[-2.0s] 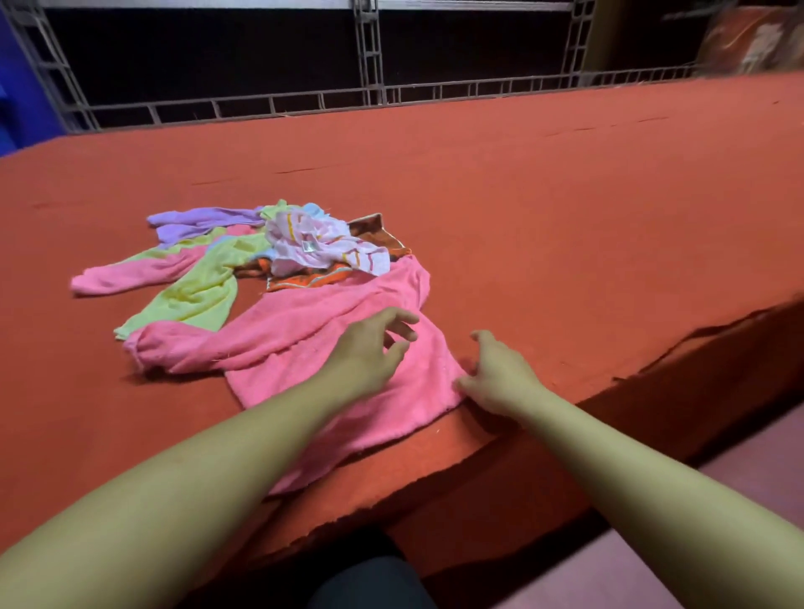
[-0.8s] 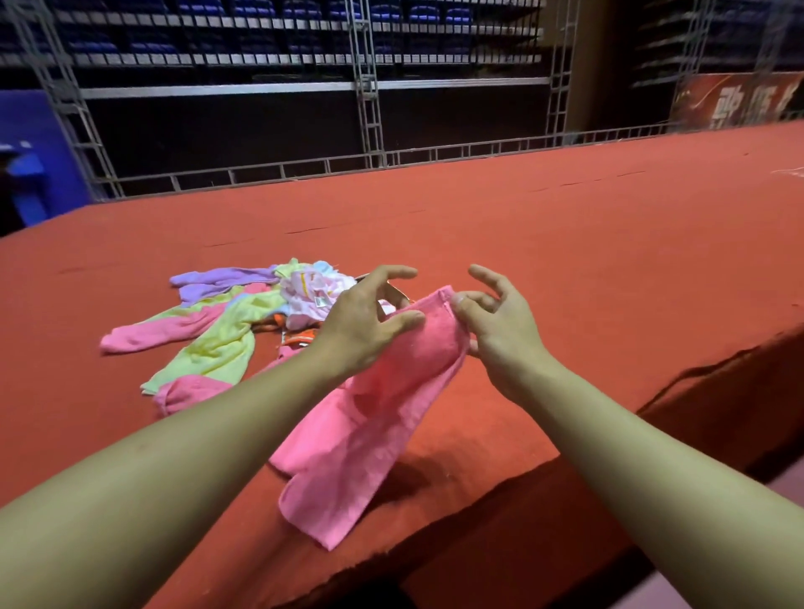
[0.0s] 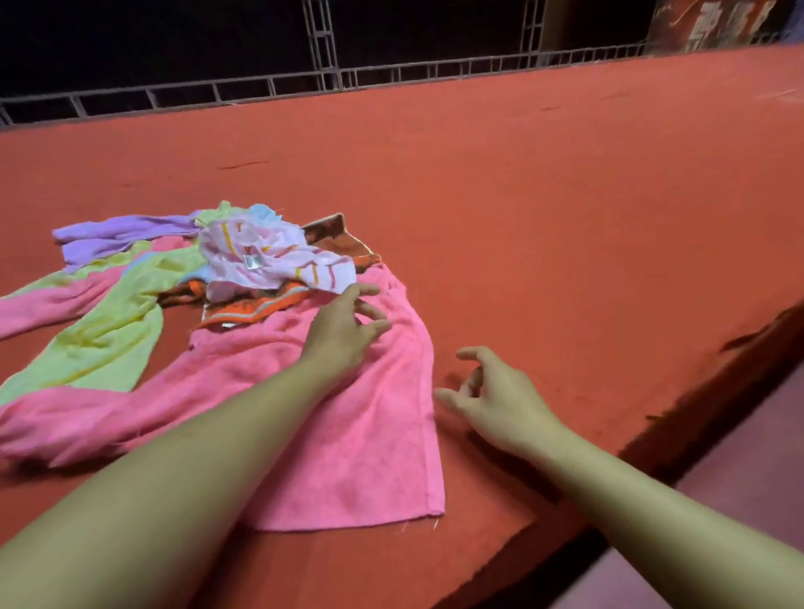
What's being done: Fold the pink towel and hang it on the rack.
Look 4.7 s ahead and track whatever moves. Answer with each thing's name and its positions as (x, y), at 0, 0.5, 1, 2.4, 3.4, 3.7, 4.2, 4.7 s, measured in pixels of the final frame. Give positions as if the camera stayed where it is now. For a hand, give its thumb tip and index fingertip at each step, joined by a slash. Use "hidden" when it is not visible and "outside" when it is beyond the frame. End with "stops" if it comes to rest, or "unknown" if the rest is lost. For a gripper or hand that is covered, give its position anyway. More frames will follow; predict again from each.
pink towel with a woven band: (333, 439) (320, 448) (360, 403) outside (312, 427) (388, 414) (364, 426) (259, 454)
left hand: (386, 326)/(381, 293) (387, 347)/(381, 316) (394, 299)/(397, 285) unknown
right hand: (433, 392)/(452, 350) (450, 452)/(455, 368) (499, 401)/(516, 361) unknown

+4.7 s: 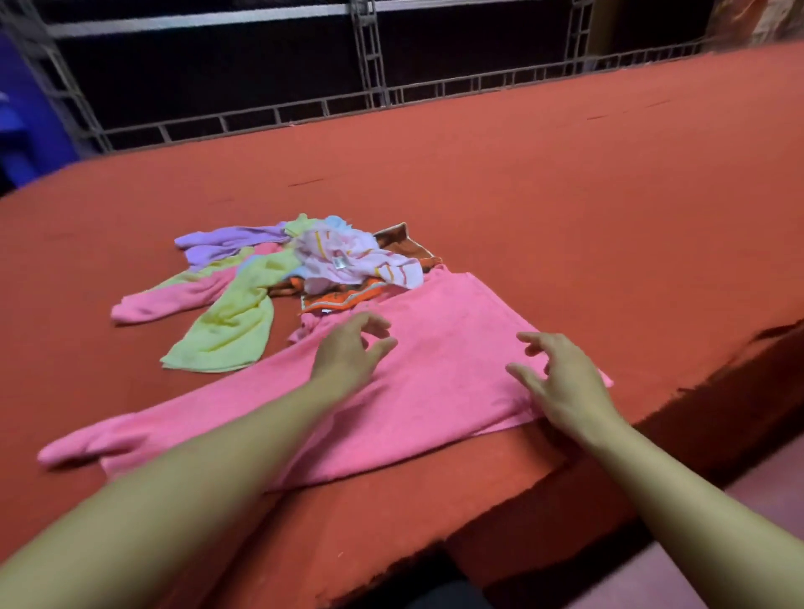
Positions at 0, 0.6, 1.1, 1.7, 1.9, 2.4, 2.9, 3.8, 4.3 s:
pink towel with a woven band: (371, 408) (371, 408) (302, 381) (299, 427) (258, 394) (258, 394) (313, 407) (318, 421) (304, 411)
left hand: (393, 343)/(388, 330) (26, 498)/(22, 486) (8, 488)/outside (18, 483)/outside (22, 485)/(8, 480) (0, 492)/outside (49, 537)/(40, 517) (4, 585)/(13, 556) (25, 515)/(11, 497)
right hand: (509, 370)/(516, 336) (174, 465)/(164, 436) (63, 439)/(68, 406) (118, 367)/(120, 343) (78, 475)/(79, 453) (100, 388)/(86, 373) (203, 512)/(183, 465) (186, 582)/(173, 542) (103, 469)/(92, 451)

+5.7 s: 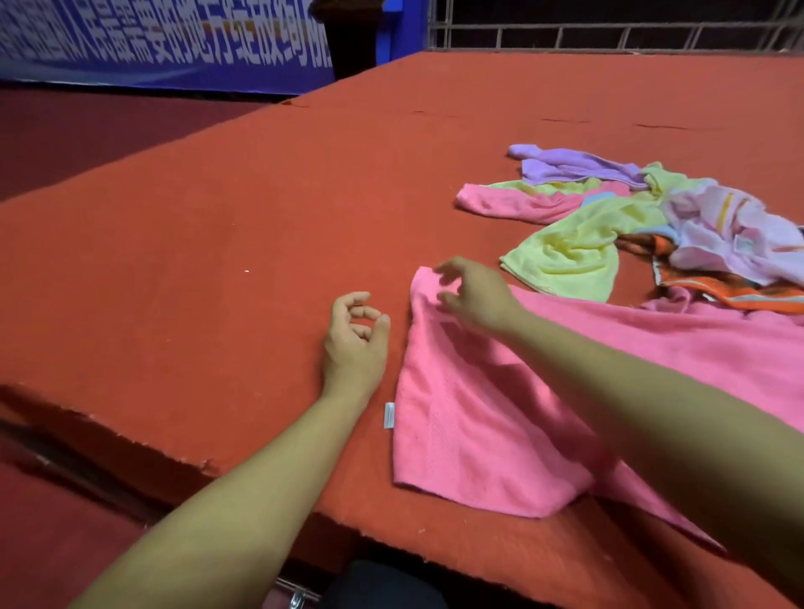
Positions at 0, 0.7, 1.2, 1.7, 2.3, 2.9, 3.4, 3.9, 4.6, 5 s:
pink towel with a woven band: (678, 370) (759, 466) (722, 463) (706, 437) (675, 391) (593, 442) (574, 430) (639, 438) (684, 451) (693, 461)
left hand: (381, 317)/(367, 296) (393, 410)/(371, 371) (337, 408)/(339, 387) (395, 355)/(395, 336) (420, 283)/(418, 268) (413, 270)/(412, 253) (408, 261)/(404, 242) (367, 315)/(358, 291) (322, 414)/(318, 395) (333, 470)/(334, 449)
right hand: (443, 295)/(437, 270) (454, 444)/(440, 406) (512, 494)/(489, 460) (510, 452)/(495, 420) (508, 303)/(501, 286) (465, 284)/(465, 265) (460, 280)/(458, 260) (461, 325)/(443, 289) (431, 432)/(411, 386) (438, 486)/(415, 444)

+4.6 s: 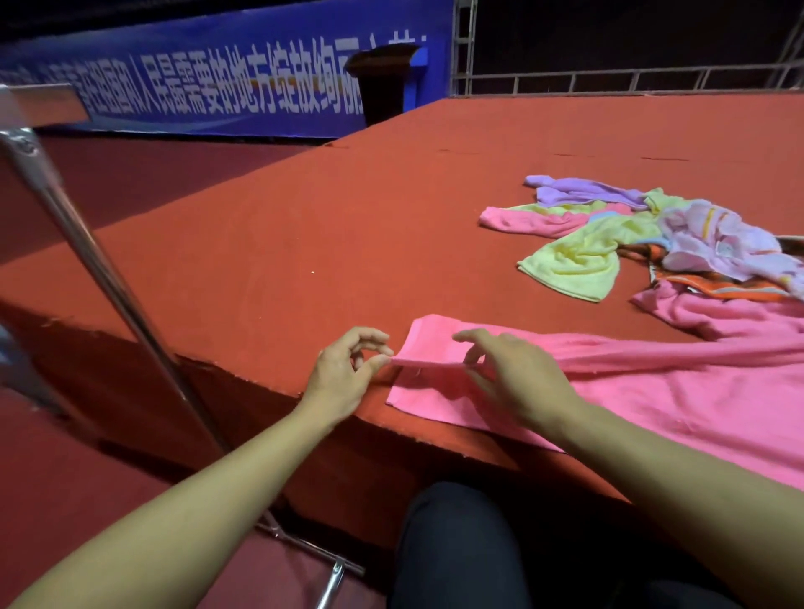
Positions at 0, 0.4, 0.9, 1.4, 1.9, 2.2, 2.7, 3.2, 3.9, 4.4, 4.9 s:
pink towel with a woven band: (666, 396) (675, 407) (679, 410) (716, 428) (716, 428) (716, 428) (749, 448) (759, 448) outside (784, 413) (785, 414)
left hand: (386, 358)/(386, 340) (394, 399)/(396, 381) (387, 375)/(387, 356) (435, 358)/(442, 344) (746, 363)/(761, 344) outside outside outside outside outside outside
right hand: (468, 366)/(453, 333) (473, 405)/(456, 377) (464, 402)/(453, 370) (495, 405)/(484, 368) outside outside outside outside outside outside outside

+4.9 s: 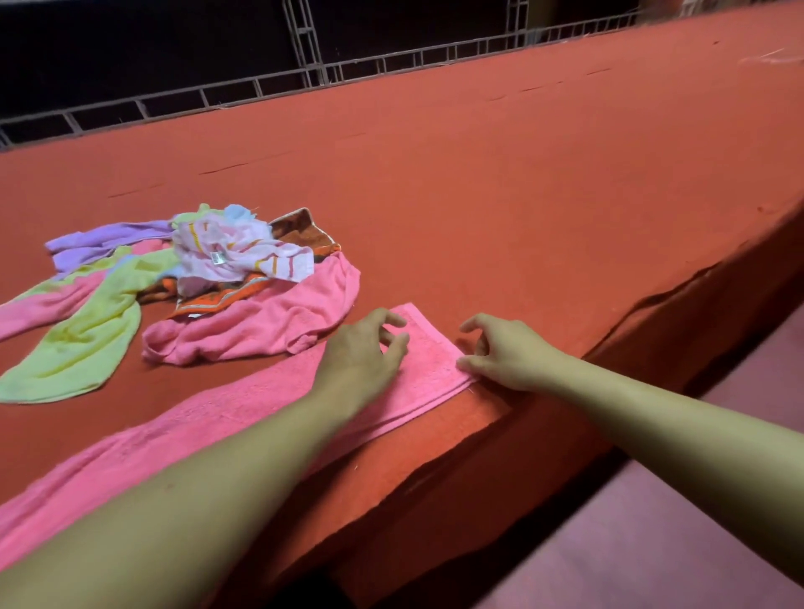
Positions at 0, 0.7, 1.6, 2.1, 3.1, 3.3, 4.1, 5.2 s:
pink towel with a woven band: (220, 433) (334, 402) (168, 476) (174, 502) (142, 534) (147, 530) (108, 559) (137, 541)
left hand: (404, 333)/(405, 326) (414, 265)/(412, 252) (348, 371)/(349, 353) (106, 580)/(100, 559) outside/(86, 586) outside/(106, 593) (323, 473)/(324, 449) (357, 468)/(364, 452)
right hand: (456, 360)/(459, 328) (466, 345)/(464, 308) (359, 390)/(353, 369) (243, 483)/(231, 464) (266, 516)/(229, 498) (268, 525)/(240, 503) (379, 423)/(357, 398) (415, 404)/(407, 387)

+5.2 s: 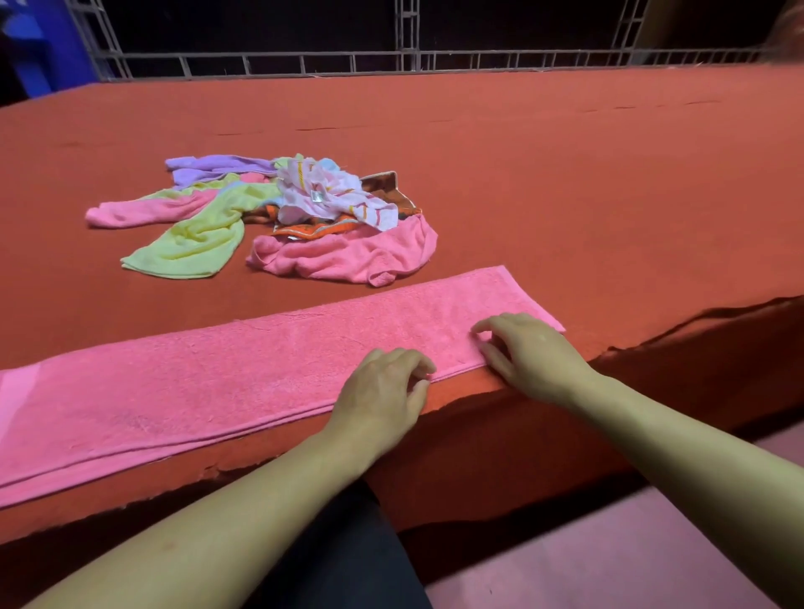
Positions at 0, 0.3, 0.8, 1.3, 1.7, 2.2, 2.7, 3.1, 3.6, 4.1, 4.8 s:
pink towel with a woven band: (264, 370) (229, 386) (229, 386) (234, 377) (239, 379) (261, 369) (284, 369) (284, 369) (284, 369) (284, 369) (254, 380)
left hand: (424, 378)/(432, 367) (374, 381)/(385, 369) outside outside outside outside outside (41, 450)/(48, 399) (95, 408)/(103, 366) outside/(4, 380) outside
right hand: (481, 342)/(475, 329) (411, 347)/(397, 321) (72, 458)/(46, 430) (78, 447)/(56, 430) (51, 480)/(30, 467) (37, 482)/(24, 457) (8, 475)/(1, 458) (54, 441)/(84, 387) (166, 385)/(192, 343) outside/(25, 383) (32, 370)/(33, 341)

